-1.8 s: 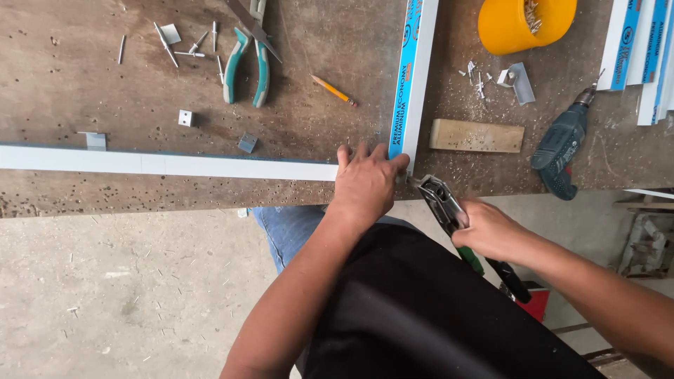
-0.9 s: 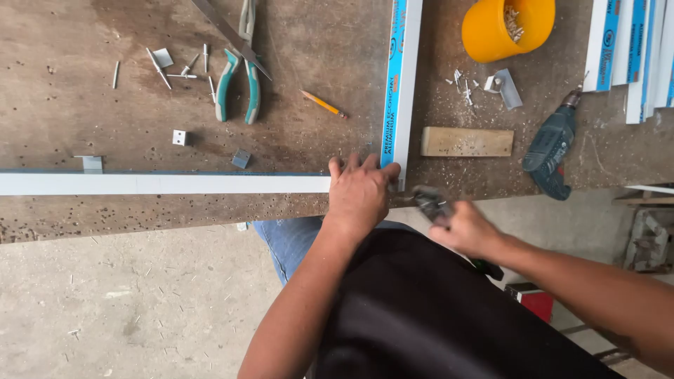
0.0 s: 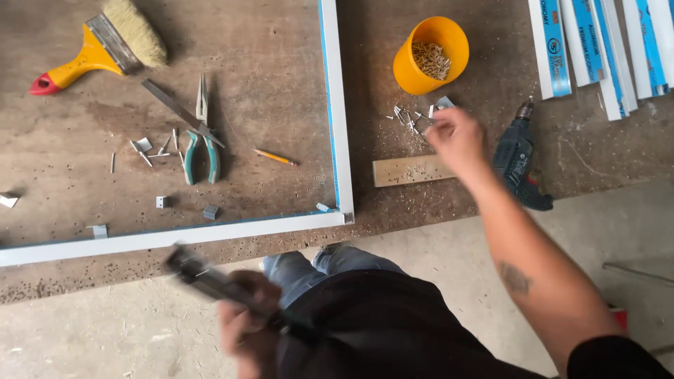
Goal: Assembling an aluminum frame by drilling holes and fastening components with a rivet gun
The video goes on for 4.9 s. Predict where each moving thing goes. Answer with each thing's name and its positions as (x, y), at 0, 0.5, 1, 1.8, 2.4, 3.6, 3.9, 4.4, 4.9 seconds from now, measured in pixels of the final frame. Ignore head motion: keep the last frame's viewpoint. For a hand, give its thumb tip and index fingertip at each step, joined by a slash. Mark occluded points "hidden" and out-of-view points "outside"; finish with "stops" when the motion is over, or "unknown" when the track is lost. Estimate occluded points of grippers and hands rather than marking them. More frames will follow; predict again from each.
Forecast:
hand rivet gun with green and black handles: (237, 295) outside outside (204, 376) outside hidden hidden outside (162, 371)
short square aluminum tube piece: (435, 112) (410, 141) (356, 213) (368, 209) (371, 208) (339, 216) (341, 215) (349, 213) (372, 214)
left hand: (261, 319)/(257, 285) outside outside/(200, 356) outside/(216, 353) outside/(219, 359) unknown
right hand: (427, 134)/(428, 118) (401, 155)/(405, 137) (344, 228)/(342, 209) (349, 220)/(341, 209) (348, 219)/(340, 209) (363, 221)/(357, 209) (364, 222)/(358, 209) (360, 219)/(355, 211) (365, 219)/(360, 201)

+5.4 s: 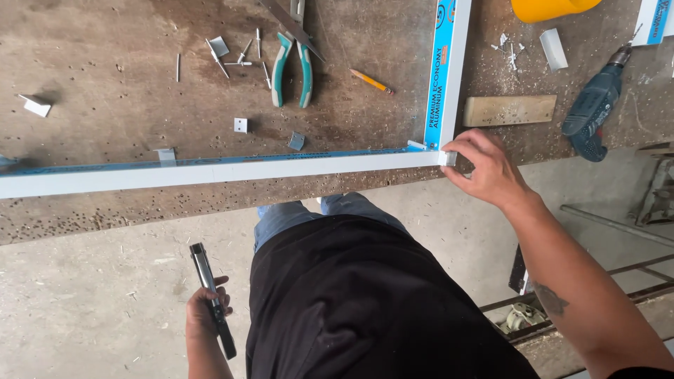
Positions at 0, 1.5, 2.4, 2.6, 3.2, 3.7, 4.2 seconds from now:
hand rivet gun with green and black handles: (212, 298) (223, 306) (215, 305) (215, 306) (216, 305) (218, 306) (250, 311)
left hand: (215, 297)/(228, 279) (225, 304)/(239, 286) (218, 303)/(232, 285) (219, 303)/(233, 285) (219, 302)/(234, 284) (222, 305)/(236, 287) (248, 309)/(260, 293)

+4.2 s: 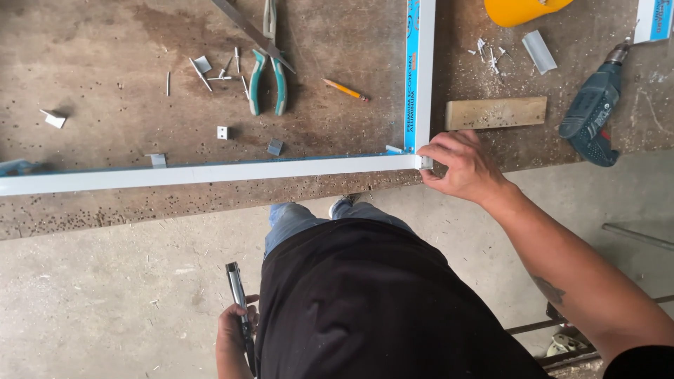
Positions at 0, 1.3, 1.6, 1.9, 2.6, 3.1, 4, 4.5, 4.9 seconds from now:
hand rivet gun with green and black handles: (242, 316) (252, 309) (267, 306) (239, 315) (35, 254) (277, 66) outside (329, 10) (329, 10)
short square aluminum tube piece: (424, 162) (427, 163) (426, 163) (424, 163) (304, 109) (301, 110) (294, 111) (290, 117) (264, 128)
left hand: (240, 313)/(254, 299) (255, 311)/(267, 297) (272, 316)/(281, 302) (248, 328)/(261, 304) (16, 314)/(76, 259) (258, 94)/(261, 44) (142, 203)/(144, 161) (125, 212)/(134, 168) (123, 214)/(131, 167)
right hand: (425, 169)/(419, 155) (426, 173)/(427, 157) (425, 173)/(425, 155) (424, 175)/(421, 155) (298, 122)/(300, 103) (244, 159)/(268, 75) (339, 47)/outside (296, 130)/(277, 105) (262, 140)/(249, 119)

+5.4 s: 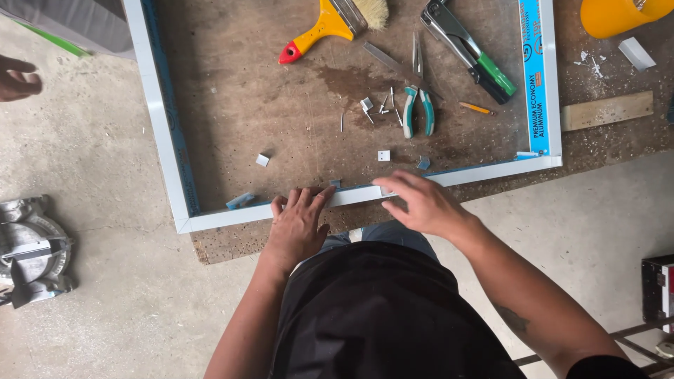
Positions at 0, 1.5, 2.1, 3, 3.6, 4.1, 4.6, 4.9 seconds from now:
left hand: (326, 230)/(331, 192) (331, 221)/(328, 187) (331, 221)/(328, 190) (382, 213)/(364, 174) (387, 258)/(388, 259) (389, 249)/(378, 247) (360, 259)/(371, 244) (332, 205)/(345, 190)
right hand: (387, 202)/(376, 180) (384, 199)/(381, 184) (383, 199)/(382, 185) (389, 201)/(386, 186) (385, 199)/(385, 187) (387, 200)/(385, 185) (389, 200)/(389, 186) (389, 203)/(386, 176)

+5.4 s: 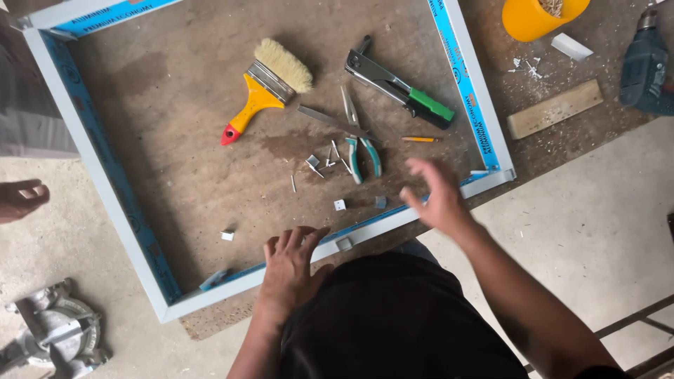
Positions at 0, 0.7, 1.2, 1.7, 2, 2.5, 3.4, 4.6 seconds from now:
short square aluminum tube piece: (344, 244) (345, 246) (343, 245) (343, 246) (342, 246) (340, 242) (304, 189) (304, 189)
short yellow pencil: (421, 139) (413, 144) (427, 189) (408, 196) (404, 195) (415, 159) (430, 157) (430, 157)
small gray-blue angle bracket: (380, 201) (380, 201) (380, 201) (380, 201) (380, 201) (380, 201) (380, 201) (340, 246)
left hand: (331, 269)/(327, 232) (348, 258)/(341, 238) (343, 259)/(339, 240) (340, 256)/(339, 239) (341, 256)/(339, 238) (342, 253)/(336, 237) (318, 213)/(296, 185) (300, 259)/(305, 241)
right hand: (405, 193)/(408, 166) (418, 148)/(419, 144) (424, 190)/(429, 185) (406, 196)/(411, 194) (403, 196)/(407, 194) (413, 165)/(417, 162) (404, 180)/(392, 176) (340, 247)/(325, 242)

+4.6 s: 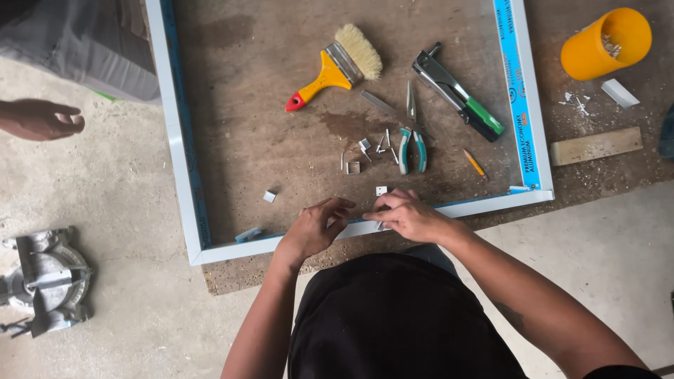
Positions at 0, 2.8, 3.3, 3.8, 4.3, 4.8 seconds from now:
left hand: (345, 223)/(353, 209) (372, 242)/(362, 229) (385, 237)/(376, 209) (359, 253)/(347, 226) (377, 240)/(377, 215) (349, 241)/(344, 216)
right hand: (380, 225)/(367, 217) (643, 114)/outside (451, 158)/(440, 131) (454, 122)/(458, 82) (461, 162)/(463, 146) (390, 234)/(387, 205)

